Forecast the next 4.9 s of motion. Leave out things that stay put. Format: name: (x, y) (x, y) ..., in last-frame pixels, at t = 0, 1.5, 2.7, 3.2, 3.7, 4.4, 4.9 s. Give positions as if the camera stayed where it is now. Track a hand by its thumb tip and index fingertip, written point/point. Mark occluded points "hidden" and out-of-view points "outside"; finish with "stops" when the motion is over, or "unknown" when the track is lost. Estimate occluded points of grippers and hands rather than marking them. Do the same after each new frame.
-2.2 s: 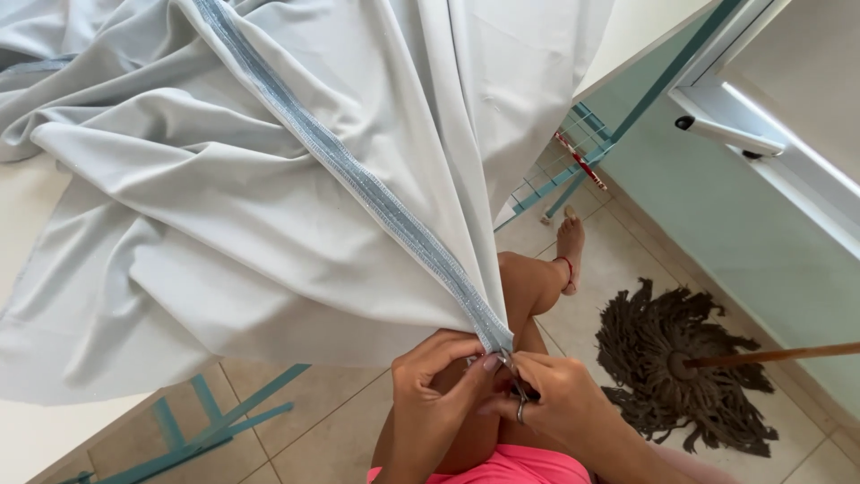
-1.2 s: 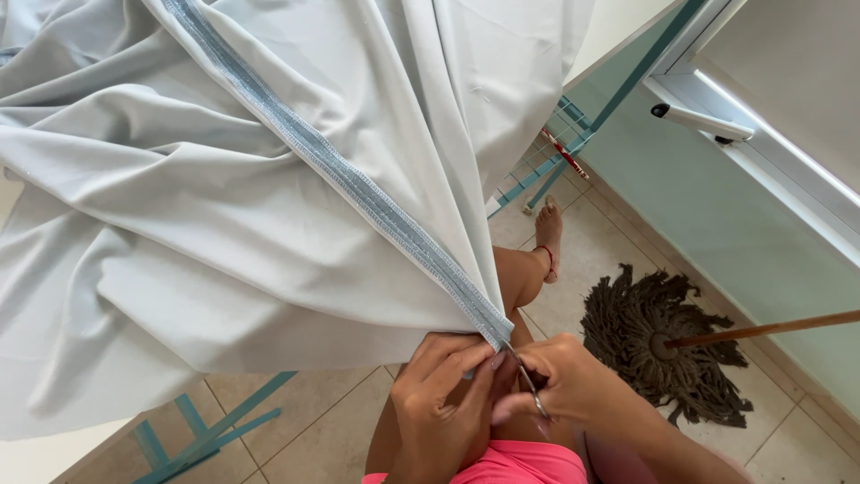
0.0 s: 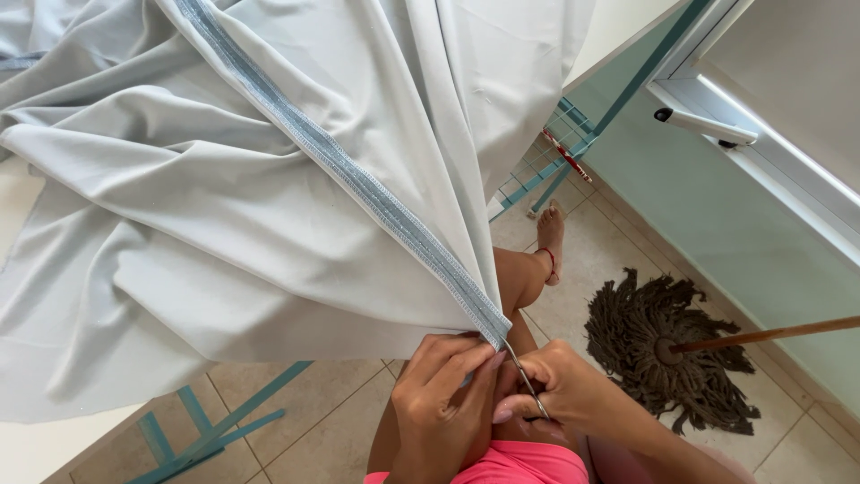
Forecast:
small metal scissors: (524, 375) (534, 374) (544, 328) (507, 372) (506, 363) stops
left hand: (497, 352)/(496, 351) (480, 348)/(483, 347) (481, 327)/(481, 324) (479, 339)/(481, 335) stops
right hand: (489, 417)/(526, 412) (497, 410)/(513, 403) (501, 316)/(495, 309) (467, 403)/(482, 377) (471, 391)/(482, 368) (473, 383)/(505, 375) (472, 380)/(509, 374)

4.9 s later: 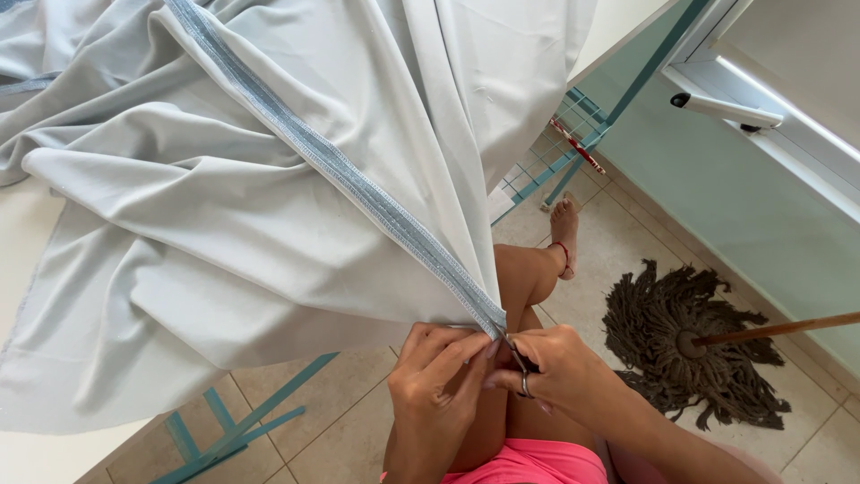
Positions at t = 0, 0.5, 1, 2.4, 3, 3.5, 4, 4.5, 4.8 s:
small metal scissors: (519, 360) (520, 359) (564, 344) (581, 377) (533, 365) (532, 363) (526, 361) (533, 372) (527, 366)
left hand: (492, 344)/(491, 340) (488, 342)/(491, 340) (468, 338)/(473, 335) (506, 336)/(504, 338) (503, 338)/(504, 335) (502, 337)/(501, 335) stops
right hand: (483, 384)/(520, 378) (480, 387)/(526, 382) (508, 360)/(512, 341) (525, 392)/(532, 365) (499, 397)/(525, 379) (499, 396)/(516, 374) (493, 391)/(506, 370) (496, 410)/(525, 403) (488, 402)/(547, 383)

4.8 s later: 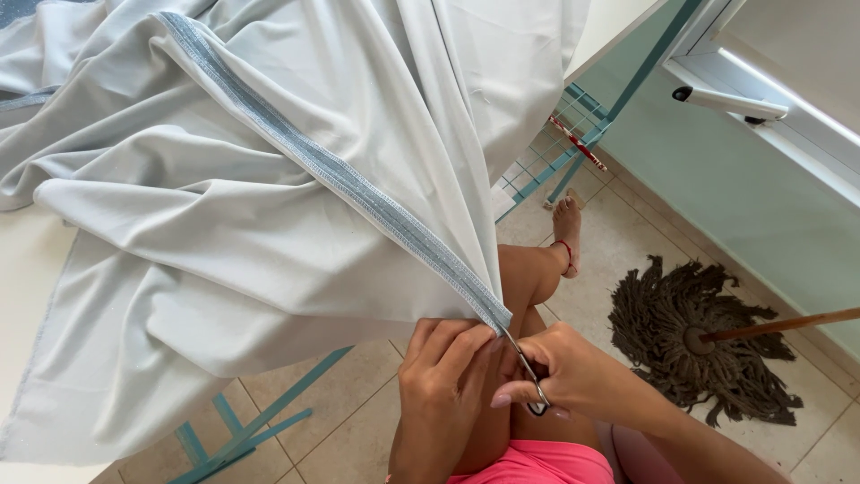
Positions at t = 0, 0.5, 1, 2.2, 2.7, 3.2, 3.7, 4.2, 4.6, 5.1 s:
small metal scissors: (527, 367) (532, 374) (528, 369) (558, 365) (541, 309) (558, 332) (519, 360) (521, 359) (517, 356) (513, 355)
left hand: (493, 338)/(492, 336) (491, 339)/(493, 338) (490, 339)/(492, 336) (475, 339)/(479, 337) (467, 338)/(474, 333) (492, 320)/(492, 317) (490, 327)/(490, 323) (487, 326)/(484, 323) stops
right hand: (488, 403)/(548, 384) (496, 412)/(513, 411) (490, 401)/(514, 406) (514, 361)/(518, 367) (494, 305)/(496, 305) (519, 327)/(522, 316) (484, 386)/(501, 371) (485, 389)/(519, 380) (480, 385)/(512, 374) (478, 377)/(509, 364)

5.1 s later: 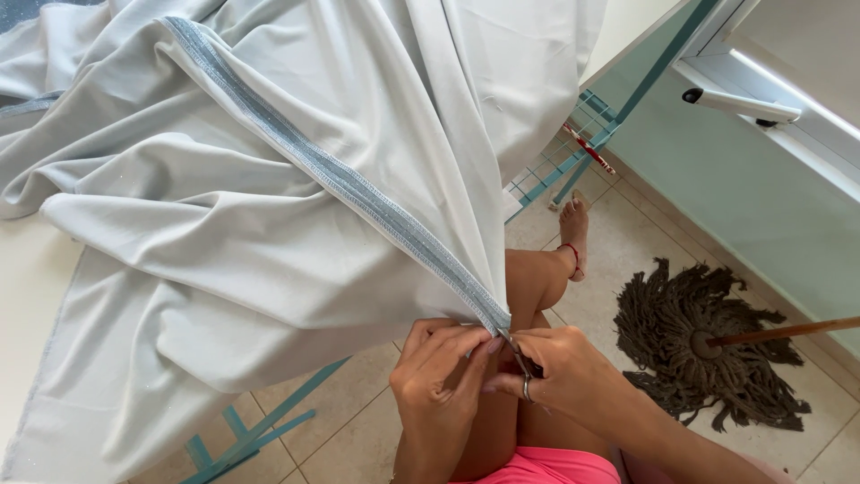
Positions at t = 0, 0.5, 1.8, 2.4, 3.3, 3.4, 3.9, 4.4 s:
small metal scissors: (521, 363) (530, 372) (532, 367) (563, 316) (565, 321) (568, 331) (524, 360) (528, 357)
left hand: (493, 336)/(490, 334) (491, 335)/(492, 337) (497, 339)/(498, 337) (477, 340)/(483, 338) (498, 318)/(496, 320) (497, 323)/(497, 321) stops
right hand: (486, 386)/(518, 372) (490, 410)/(523, 412) (491, 400)/(531, 404) (510, 330)/(507, 310) (517, 305)/(518, 305) (523, 326)/(528, 314) (484, 400)/(514, 378) (489, 398)/(531, 391)

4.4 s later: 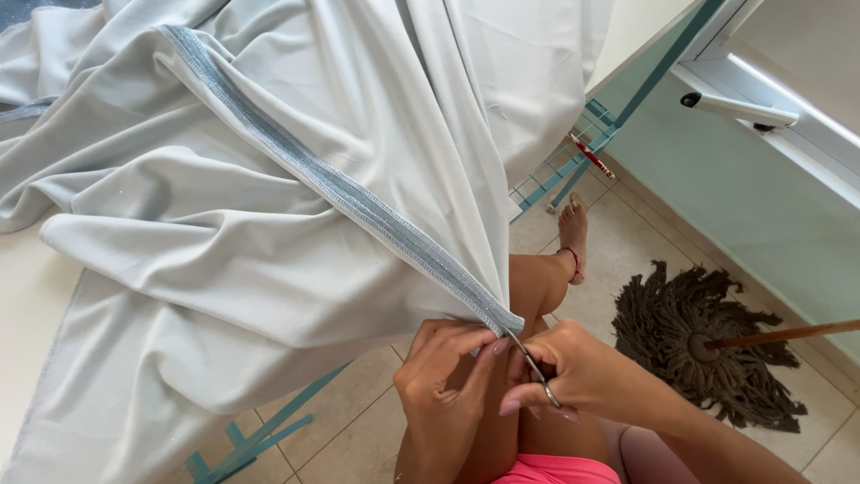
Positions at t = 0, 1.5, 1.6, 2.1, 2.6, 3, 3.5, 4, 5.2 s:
small metal scissors: (535, 368) (535, 363) (534, 362) (543, 361) (540, 296) (548, 321) (531, 361) (532, 351) (530, 350)
left hand: (500, 338)/(497, 337) (504, 342)/(497, 339) (502, 345)/(498, 339) (479, 340)/(484, 336) (459, 335)/(467, 336) (488, 311)/(485, 309) (492, 320)/(490, 318) (486, 319)/(486, 319) (479, 316)/(487, 318)
right hand: (495, 411)/(538, 403) (492, 400)/(542, 401) (493, 399)/(540, 397) (502, 395)/(524, 390) (493, 304)/(502, 304) (507, 312)/(502, 308) (501, 415)/(518, 389) (498, 390)/(515, 385) (495, 389)/(527, 386)

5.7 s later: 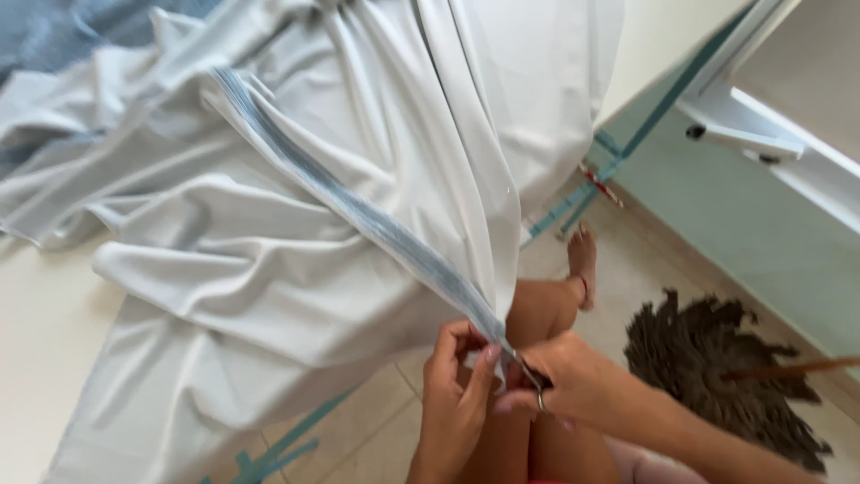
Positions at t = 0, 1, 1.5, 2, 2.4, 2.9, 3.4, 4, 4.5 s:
small metal scissors: (529, 372) (524, 372) (533, 376) (528, 377) (539, 325) (550, 338) (517, 374) stops
left hand: (495, 347)/(494, 343) (492, 353)/(493, 352) (491, 352)/(494, 349) (486, 350)/(489, 349) (477, 350)/(486, 351) (499, 346)/(488, 338) (482, 349)/(482, 344) stops
right hand: (497, 409)/(542, 404) (493, 404)/(536, 390) (498, 416)/(524, 420) (494, 417)/(519, 414) (493, 335)/(498, 325) (510, 328)/(502, 327) (486, 399)/(514, 394) (484, 397)/(505, 388) (487, 395)/(502, 389)

